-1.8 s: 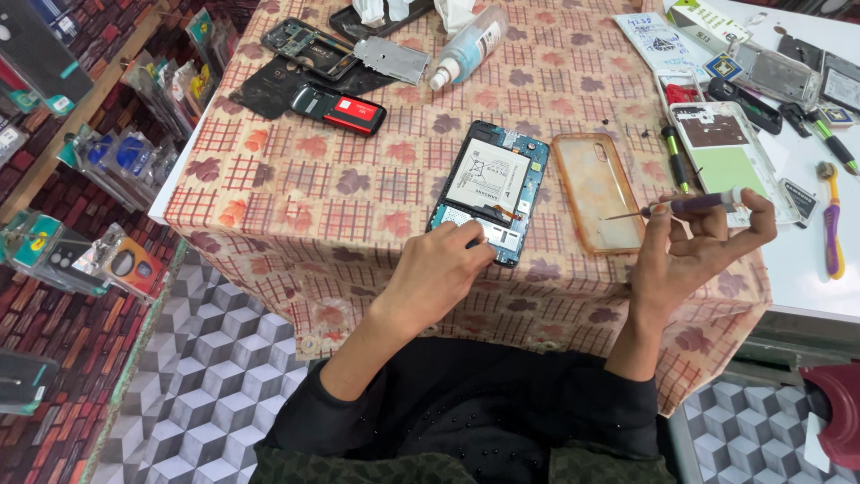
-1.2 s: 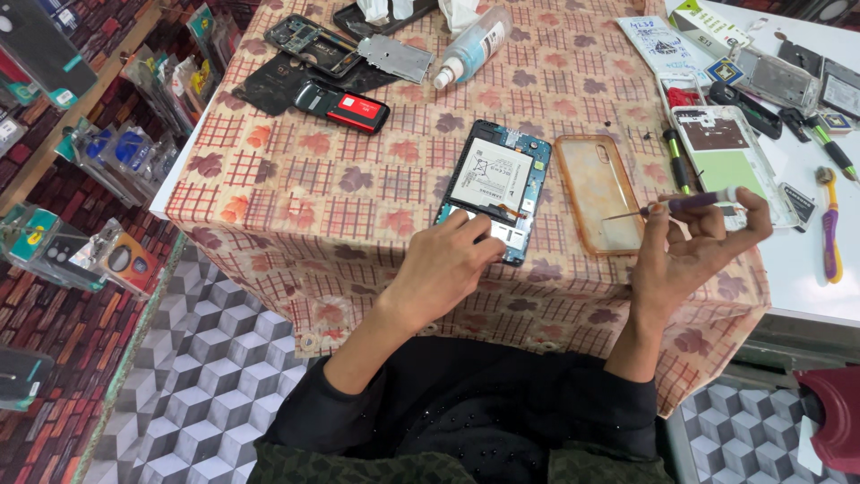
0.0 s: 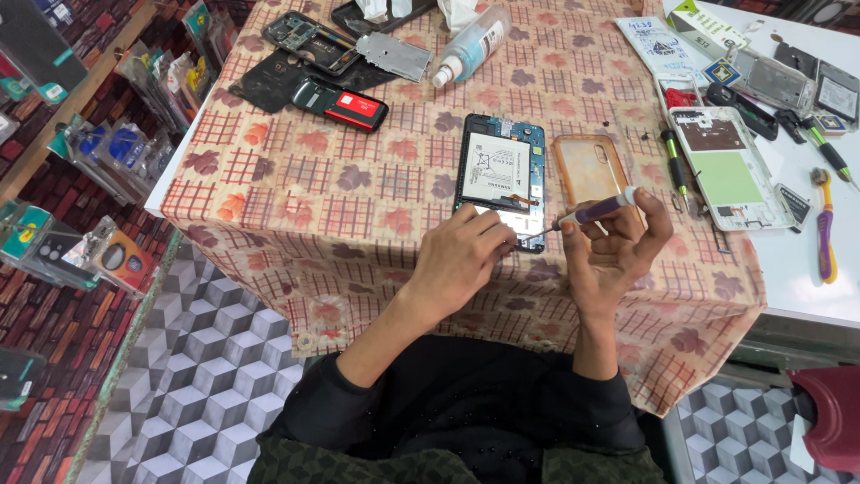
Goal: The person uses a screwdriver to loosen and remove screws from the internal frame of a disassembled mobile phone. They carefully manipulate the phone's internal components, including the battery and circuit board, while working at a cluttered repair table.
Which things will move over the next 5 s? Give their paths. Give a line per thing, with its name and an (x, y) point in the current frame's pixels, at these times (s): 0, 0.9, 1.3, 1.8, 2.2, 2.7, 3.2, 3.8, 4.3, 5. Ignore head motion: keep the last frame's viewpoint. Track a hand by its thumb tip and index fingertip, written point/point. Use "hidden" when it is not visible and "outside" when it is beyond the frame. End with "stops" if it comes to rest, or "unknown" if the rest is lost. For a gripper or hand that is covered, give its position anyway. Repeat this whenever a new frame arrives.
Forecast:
purple precision screwdriver: (587, 214) (591, 216) (592, 217) (563, 216) (556, 207) (557, 206) (567, 211) (643, 191) (687, 208) (669, 204)
left hand: (507, 248)/(504, 242) (506, 248)/(504, 242) (506, 248)/(504, 242) (504, 249)/(505, 241) (506, 248)/(504, 242) (504, 249)/(504, 241) (505, 248)/(506, 237) (461, 240)/(464, 226) (460, 239)/(466, 234) (478, 246)/(475, 241)
right hand: (568, 220)/(639, 199) (571, 224)/(641, 205) (569, 223)/(636, 206) (543, 228)/(593, 192) (542, 217)/(591, 172) (535, 218)/(593, 174) (538, 224)/(601, 185) (616, 201)/(706, 179) (660, 222)/(749, 199) (644, 216)/(725, 192)

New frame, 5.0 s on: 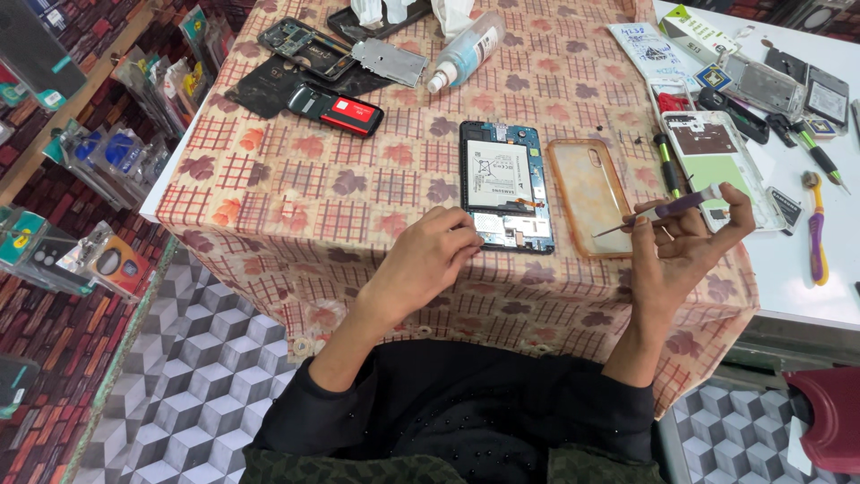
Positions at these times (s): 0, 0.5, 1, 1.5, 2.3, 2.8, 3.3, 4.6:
purple precision screwdriver: (665, 210) (677, 214) (583, 211) (577, 210) (569, 211) (539, 223) (546, 215) (552, 210)
left hand: (476, 250)/(473, 246) (493, 256)/(490, 249) (502, 256)/(499, 246) stops
right hand: (641, 221)/(721, 198) (650, 222)/(740, 208) (559, 221)/(634, 194) (555, 223)/(627, 195) (547, 228)/(613, 192) (534, 233)/(566, 205) (531, 223)/(577, 189) (541, 219)/(585, 180)

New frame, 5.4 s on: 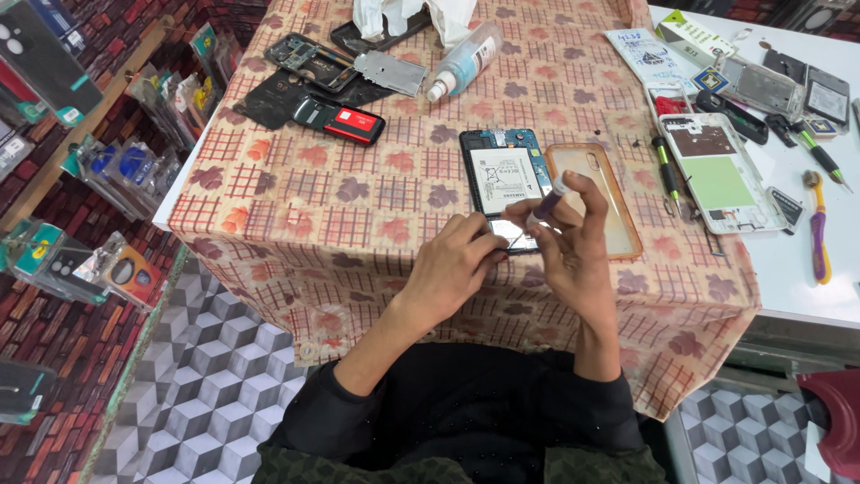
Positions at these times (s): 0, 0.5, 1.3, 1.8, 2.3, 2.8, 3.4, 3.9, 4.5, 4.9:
opened smartphone with exposed battery: (509, 191) (509, 192) (508, 190) (477, 196) (477, 196) (477, 196) (477, 196) (477, 196) (477, 196) (504, 201)
purple precision screwdriver: (542, 211) (561, 214) (613, 220) (599, 218) (593, 220) (604, 223) (620, 227) (622, 227) (631, 232) (629, 232)
left hand: (499, 258)/(499, 244) (501, 260)/(508, 235) (465, 264)/(491, 240) (475, 410)/(504, 366) (435, 375)/(448, 325) (429, 373)/(439, 319) (419, 368)/(425, 310) (421, 362)/(423, 302) (527, 354)/(541, 302) (518, 278)/(521, 231)
right hand: (525, 227)/(567, 179) (539, 220)/(603, 188) (597, 214)/(672, 207) (582, 211)/(652, 202) (573, 217)/(644, 208) (585, 219)/(660, 213) (596, 237)/(684, 232) (599, 240)/(674, 230) (608, 232)/(690, 238) (604, 231)/(684, 223)

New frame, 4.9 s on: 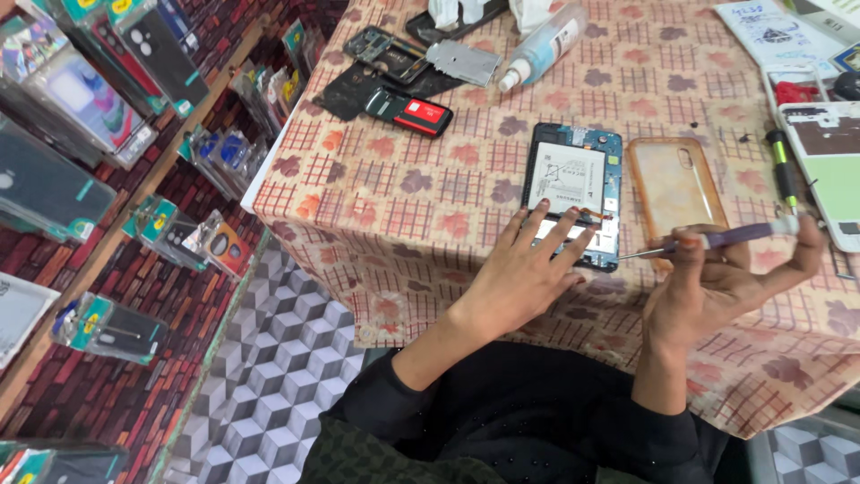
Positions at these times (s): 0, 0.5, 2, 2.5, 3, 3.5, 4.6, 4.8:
opened smartphone with exposed battery: (571, 196) (587, 198) (588, 200) (587, 213) (585, 197) stops
purple precision screwdriver: (719, 239) (704, 233) (690, 230) (694, 230) (684, 225) (622, 206) (603, 214) (585, 206)
left hand: (580, 279)/(588, 229) (558, 266)/(585, 237) (555, 260)/(565, 254) (579, 280)/(568, 265) (567, 266)/(571, 243) (542, 263)/(542, 245) (538, 257)/(543, 246) (537, 254)/(544, 245)
right hand: (687, 236)/(793, 234) (672, 231)/(770, 216) (673, 229)/(753, 208) (669, 232)/(754, 208) (657, 236)/(752, 206) (602, 222)/(689, 170) (586, 234)/(636, 181) (576, 228)/(611, 181)

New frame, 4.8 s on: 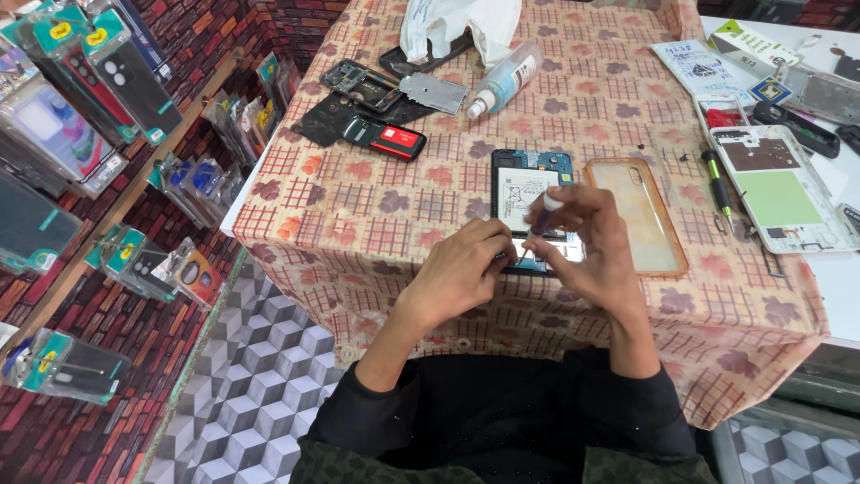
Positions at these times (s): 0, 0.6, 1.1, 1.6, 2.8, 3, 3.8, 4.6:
purple precision screwdriver: (540, 219) (554, 220) (583, 210) (584, 211) (568, 220) (564, 222) (530, 234) (531, 229)
right hand: (535, 240)/(561, 195) (548, 233)/(584, 195) (581, 214)/(635, 180) (580, 214)/(631, 180) (566, 225)/(609, 191) (564, 229)/(607, 193) (533, 246)/(549, 207) (536, 244)/(548, 204)

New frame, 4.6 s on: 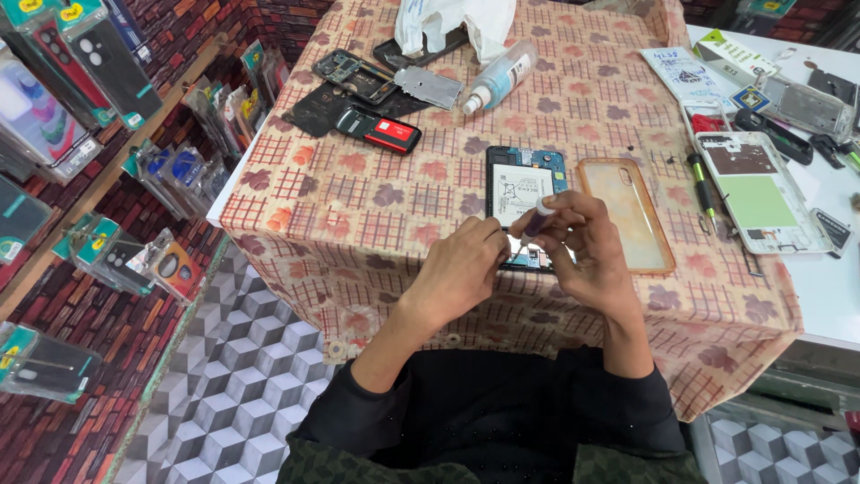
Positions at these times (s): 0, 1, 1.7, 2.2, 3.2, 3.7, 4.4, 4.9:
purple precision screwdriver: (531, 226) (553, 226) (632, 219) (618, 227) (704, 221) (613, 226) (611, 230) (602, 232)
left hand: (497, 258)/(499, 246) (489, 262)/(504, 247) (490, 267)/(504, 254) (484, 255)/(505, 237) (575, 246)/(584, 237) (554, 272)/(555, 264) stops
right hand: (535, 241)/(550, 201) (534, 249)/(577, 203) (602, 231)/(678, 204) (596, 242)/(664, 208) (677, 223)/(780, 217) (591, 243)/(660, 193) (588, 249)/(649, 203) (587, 250)/(626, 211)

